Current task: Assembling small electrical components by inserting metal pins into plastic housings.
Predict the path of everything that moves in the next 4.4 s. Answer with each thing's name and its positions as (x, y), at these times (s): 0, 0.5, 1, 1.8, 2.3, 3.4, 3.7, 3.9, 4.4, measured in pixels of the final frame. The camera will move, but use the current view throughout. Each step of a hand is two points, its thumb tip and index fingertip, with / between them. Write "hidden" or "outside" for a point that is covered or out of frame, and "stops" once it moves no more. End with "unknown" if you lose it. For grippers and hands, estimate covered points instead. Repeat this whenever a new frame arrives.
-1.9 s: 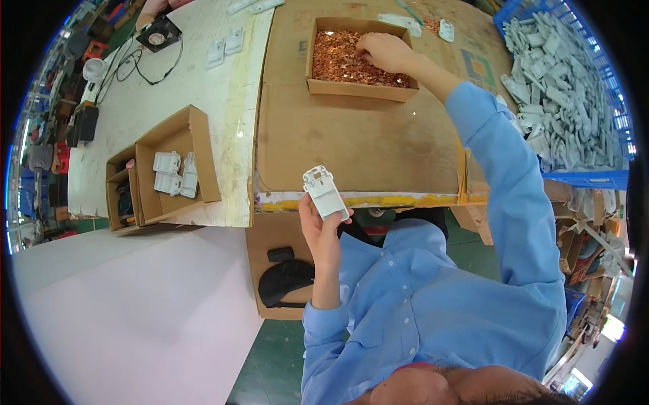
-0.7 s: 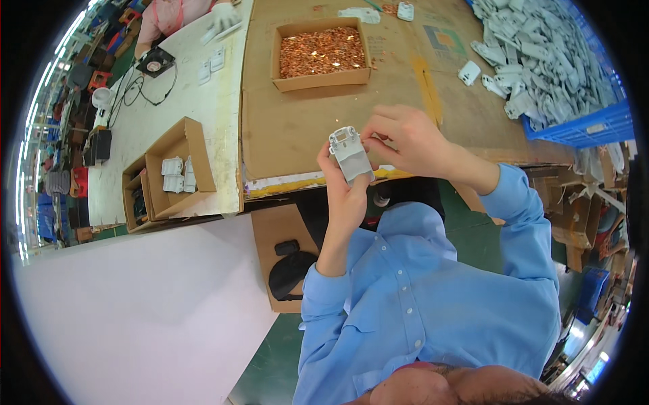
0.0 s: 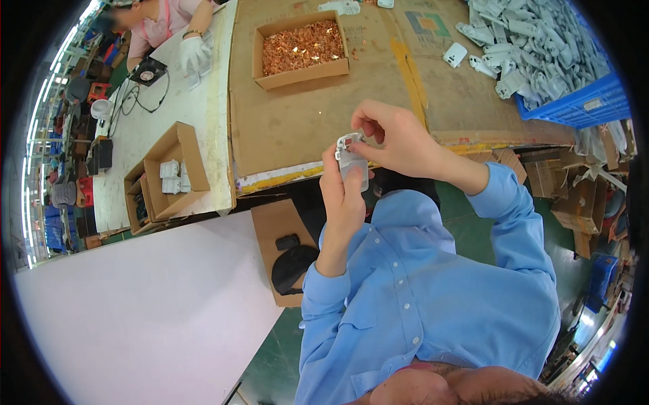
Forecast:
white plastic housing: (352, 159) (355, 160) (358, 161) (352, 163) (245, 129) (195, 78) stops
white plastic housing: (454, 55) (454, 55) (454, 55) (454, 55) (454, 55) (422, 73) (318, 150) (305, 157) (277, 178)
left hand: (355, 167)/(349, 141) (352, 159)/(358, 149) (356, 159)/(361, 151) (354, 165)/(355, 154) (246, 139)/(242, 139) (285, 142)/(273, 129) (321, 157)/(329, 143) (319, 161)/(325, 147) (294, 183)/(298, 176)
right hand: (356, 146)/(364, 133) (360, 153)/(370, 142) (365, 156)/(373, 146) (360, 158)/(364, 149) (404, 73)/(406, 52) (427, 82)/(416, 60) (336, 157)/(315, 134) (321, 166)/(302, 145) (301, 43)/(297, 42)

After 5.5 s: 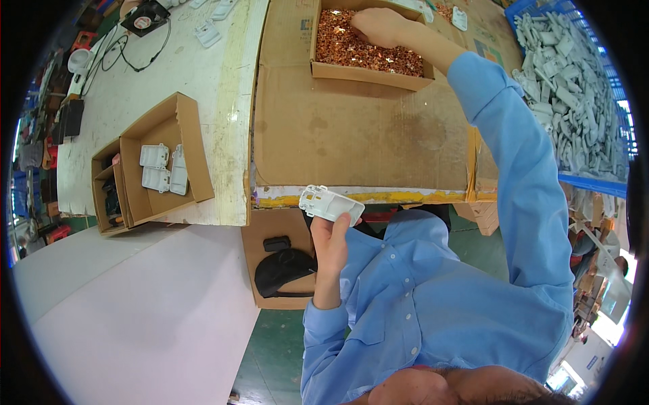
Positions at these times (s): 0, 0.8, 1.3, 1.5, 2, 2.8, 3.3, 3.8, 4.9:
white plastic housing: (332, 206) (393, 189) (431, 205) (435, 211) (439, 223) (434, 212) (429, 210) (324, 120) hidden
white plastic housing: (527, 121) (527, 121) (527, 121) (527, 121) (527, 121) (527, 121) (527, 121) (527, 121) (506, 111)
left hand: (343, 212)/(344, 201) (386, 200)/(381, 167) (413, 210)/(413, 173) (417, 215)/(417, 178) (414, 204)/(421, 191) (418, 199)/(420, 189) (414, 199)/(415, 190) (296, 130)/(289, 127) (194, 128)/(173, 130)
right hand: (363, 32)/(365, 30) (425, 138)/(421, 136) (429, 198)/(428, 190) (429, 197)/(431, 191) (429, 205)/(435, 190) (431, 198)/(437, 188) (426, 200)/(430, 187) (431, 129)/(432, 112) (506, 106)/(503, 90)

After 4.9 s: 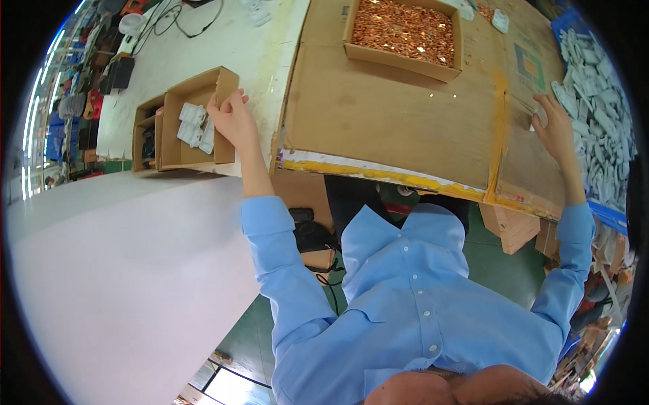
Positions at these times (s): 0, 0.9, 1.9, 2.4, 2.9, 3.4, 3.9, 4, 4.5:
white plastic housing: (537, 119) (373, 134) (373, 160) (369, 160) (373, 158) stops
left hand: (235, 92)/(217, 93) (384, 147)/(378, 133) (381, 170)/(378, 162) (377, 170)/(375, 161) (381, 167)/(377, 159) (381, 167)/(378, 160) stops
right hand: (539, 115)/(537, 97) (410, 24)/(406, 22) (402, 27)/(403, 27) (408, 27)/(405, 23) (409, 29)/(411, 26) (403, 25)/(406, 20) (405, 25)/(409, 20) (406, 25)/(409, 20) (410, 28)/(413, 25)

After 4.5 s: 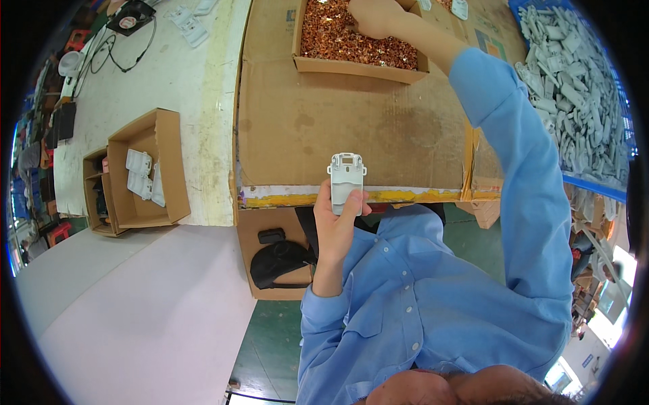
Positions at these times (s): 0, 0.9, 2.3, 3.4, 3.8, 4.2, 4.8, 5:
white plastic housing: (347, 181) (394, 180) (420, 218) (418, 210) (405, 204) (412, 205) (417, 216) (416, 217)
left hand: (357, 190)/(352, 181) (394, 195)/(389, 168) (418, 215)/(414, 204) (418, 209)/(411, 202) (406, 202)/(399, 195) (413, 202)/(406, 196) (420, 215)/(413, 206) (419, 215)/(412, 208)
right hand: (365, 24)/(368, 21) (425, 191)/(419, 185) (434, 214)/(442, 201) (425, 210)/(434, 196) (415, 204)/(423, 188) (422, 202)/(430, 189) (427, 214)/(437, 200) (425, 214)/(435, 199)

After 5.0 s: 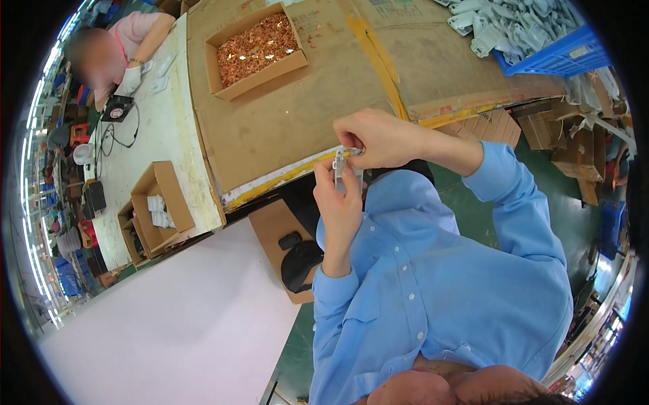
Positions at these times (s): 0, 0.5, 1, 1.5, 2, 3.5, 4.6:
white plastic housing: (346, 167) (351, 167) (353, 168) (351, 176) (238, 157) (164, 106) (164, 106)
left hand: (348, 164)/(343, 162) (353, 166)/(349, 163) (353, 166)/(349, 163) (353, 171)/(349, 168) (232, 164)/(222, 163) (277, 174)/(272, 166) (284, 178)/(278, 168)
right hand: (354, 161)/(357, 144) (358, 161)/(361, 145) (361, 162)/(363, 146) (359, 170)/(361, 153) (418, 75)/(405, 57) (263, 47)/(263, 44) (261, 44)/(262, 44)

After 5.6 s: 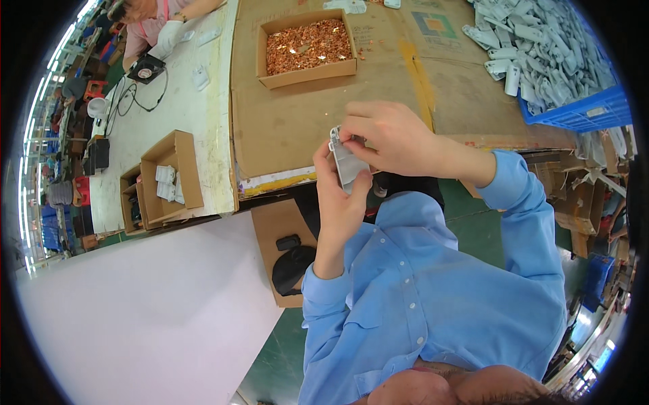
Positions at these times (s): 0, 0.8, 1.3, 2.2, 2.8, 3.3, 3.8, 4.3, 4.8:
white plastic housing: (348, 159) (357, 166) (359, 165) (364, 164) (359, 167) (214, 117) (209, 74) stops
white plastic housing: hidden hidden hidden hidden hidden hidden hidden (310, 143) (313, 175)
left hand: (363, 172)/(336, 138) (352, 159)/(353, 158) (355, 159)/(355, 159) (364, 158)/(359, 155) (358, 161)/(356, 156) (215, 120)/(211, 123) (203, 86)/(192, 88) (314, 145)/(316, 139) (313, 176)/(318, 173)
right hand: (351, 142)/(352, 136) (357, 156)/(368, 148) (359, 154)/(371, 148) (369, 160)/(374, 148) (365, 159)/(369, 147) (441, 82)/(432, 64) (496, 66)/(487, 54) (317, 102)/(311, 95) (296, 49)/(310, 50)

